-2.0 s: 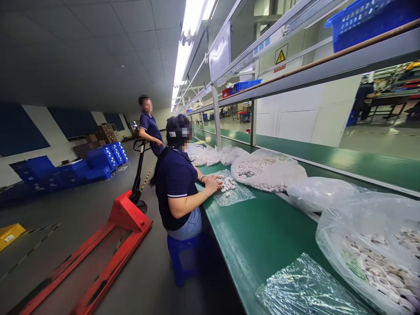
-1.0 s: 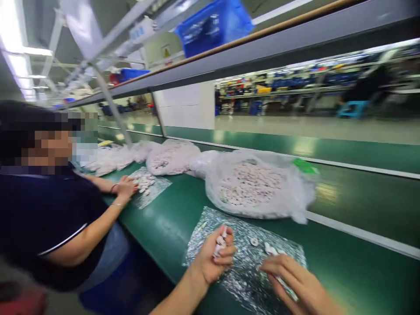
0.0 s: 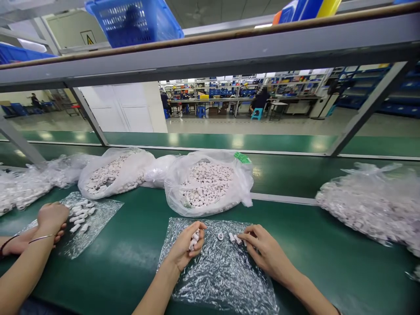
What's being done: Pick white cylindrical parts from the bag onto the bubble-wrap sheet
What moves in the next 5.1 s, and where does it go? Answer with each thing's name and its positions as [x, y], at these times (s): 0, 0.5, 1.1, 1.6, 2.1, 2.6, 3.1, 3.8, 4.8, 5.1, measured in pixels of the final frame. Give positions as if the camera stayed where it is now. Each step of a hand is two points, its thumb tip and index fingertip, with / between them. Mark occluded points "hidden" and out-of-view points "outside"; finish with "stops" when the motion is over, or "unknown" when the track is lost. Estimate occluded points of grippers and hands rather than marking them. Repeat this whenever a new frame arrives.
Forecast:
handful of white plastic parts: [194, 240] [197, 242] [199, 246] [207, 256] [188, 238] [204, 246] [199, 246] [201, 241] [189, 230] [196, 233]
white cylindrical part: hidden hidden hidden [218, 239] [229, 221] [218, 230] [220, 229] hidden hidden hidden
left hand: [200, 221]/[204, 228] [203, 224]/[209, 230] [207, 226]/[213, 235] [215, 234]/[218, 248] [192, 223]/[196, 219] [207, 223]/[216, 232] [201, 223]/[210, 229] [199, 223]/[209, 224] [187, 220]/[193, 217] [193, 221]/[200, 217]
right hand: [247, 241]/[238, 239] [229, 248]/[220, 236] [222, 234]/[223, 233] [219, 237]/[218, 239] [234, 216]/[232, 222] [223, 230]/[221, 230] [224, 230]/[224, 233] [207, 243]/[208, 241] [212, 234]/[210, 231] [207, 241]/[207, 237]

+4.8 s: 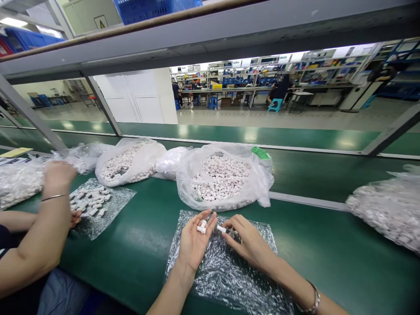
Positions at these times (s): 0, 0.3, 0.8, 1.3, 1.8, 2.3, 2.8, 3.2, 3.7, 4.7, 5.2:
small bunch of white plastic parts: hidden hidden hidden hidden hidden [228, 187] [221, 196] [224, 186] [226, 191] [214, 195] [215, 204]
left hand: [199, 216]/[206, 213] [206, 217]/[214, 215] [201, 215]/[211, 211] [216, 225]/[224, 224] [209, 215]/[212, 205] [207, 216]/[211, 210] [207, 215]/[208, 209] stops
right hand: [226, 232]/[225, 229] [221, 240]/[220, 236] [223, 240]/[224, 238] [229, 229]/[227, 230] [226, 190]/[227, 191] [230, 182]/[226, 189] [218, 196]/[221, 197] [220, 185]/[221, 189] [222, 184]/[231, 194] [212, 195]/[214, 196] [213, 201]/[220, 212]

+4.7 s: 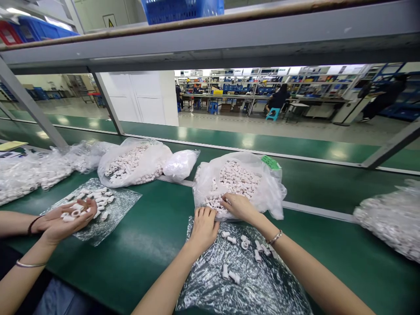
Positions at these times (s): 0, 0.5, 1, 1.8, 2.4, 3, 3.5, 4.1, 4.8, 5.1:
small bunch of white plastic parts: [224, 202] [229, 212] [229, 247] hidden hidden hidden hidden hidden hidden hidden
small bunch of white plastic parts: hidden hidden hidden [231, 205] [224, 216] [233, 207] [234, 205] [224, 211] [227, 252] hidden
left hand: [216, 221]/[218, 215] [216, 221]/[217, 216] [219, 228]/[222, 225] [220, 228]/[221, 226] [220, 231]/[221, 227] [221, 230]/[221, 228] [221, 230]/[222, 228] [222, 229]/[219, 223] [220, 229]/[219, 226] [221, 231]/[220, 228]
right hand: [222, 202]/[223, 203] [228, 209]/[235, 221] [231, 251]/[228, 245] [234, 199]/[231, 208] [224, 220]/[223, 215] [233, 198]/[231, 205] [231, 198]/[233, 208] [222, 213]/[223, 212] [233, 248]/[235, 252] [231, 233]/[230, 234]

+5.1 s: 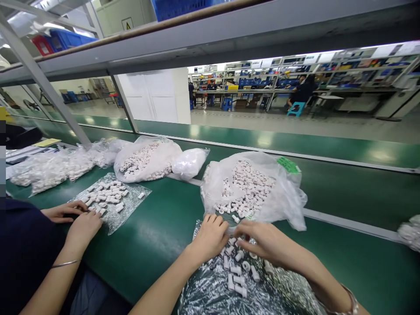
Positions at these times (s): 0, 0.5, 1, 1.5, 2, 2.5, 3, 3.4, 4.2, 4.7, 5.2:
small bunch of white plastic parts: hidden [238, 209] [240, 220] [252, 209] [241, 212] [249, 205] [245, 218] [237, 246] hidden hidden hidden
small bunch of white plastic parts: hidden hidden hidden hidden hidden hidden hidden hidden [255, 204] [243, 206] [236, 209]
right hand: [238, 238]/[237, 239] [238, 209]/[240, 213] [238, 220]/[238, 217] [252, 194]/[243, 202] [240, 210]/[247, 216] [247, 200]/[248, 208] [239, 216]/[239, 219] [241, 247]/[240, 249] [255, 196]/[252, 200] [243, 207]/[244, 211] [238, 212]/[235, 207]

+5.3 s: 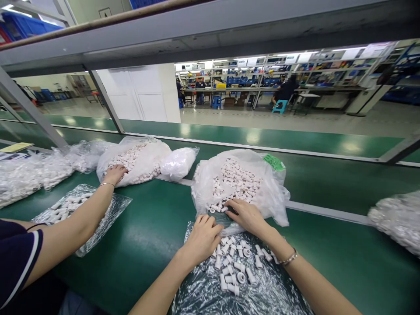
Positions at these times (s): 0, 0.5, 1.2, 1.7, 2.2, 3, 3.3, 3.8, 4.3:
small bunch of white plastic parts: [226, 208] [240, 201] [235, 224] hidden hidden hidden hidden hidden hidden
small bunch of white plastic parts: hidden hidden hidden hidden [243, 217] [246, 216] [243, 216] [248, 218] [261, 207]
right hand: [228, 211]/[225, 207] [232, 197]/[231, 203] [230, 225]/[231, 222] [241, 223]/[240, 225] [244, 216]/[244, 220] [239, 214]/[241, 216] [236, 217]/[241, 222] [244, 214]/[251, 218] [258, 194]/[251, 206]

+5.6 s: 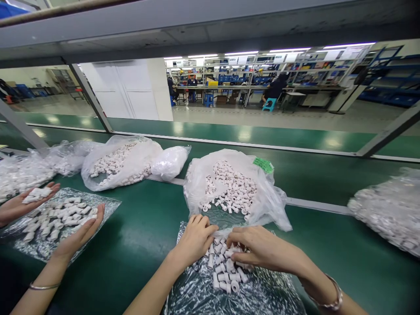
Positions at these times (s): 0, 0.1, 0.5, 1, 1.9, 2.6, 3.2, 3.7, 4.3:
right hand: [233, 254]/[232, 252] [231, 235]/[230, 238] [234, 208]/[237, 210] [228, 207]/[230, 206] [226, 215]/[224, 209] [242, 217]/[236, 215] [244, 199]/[245, 201] [247, 195]/[247, 198] [237, 207]/[239, 208]

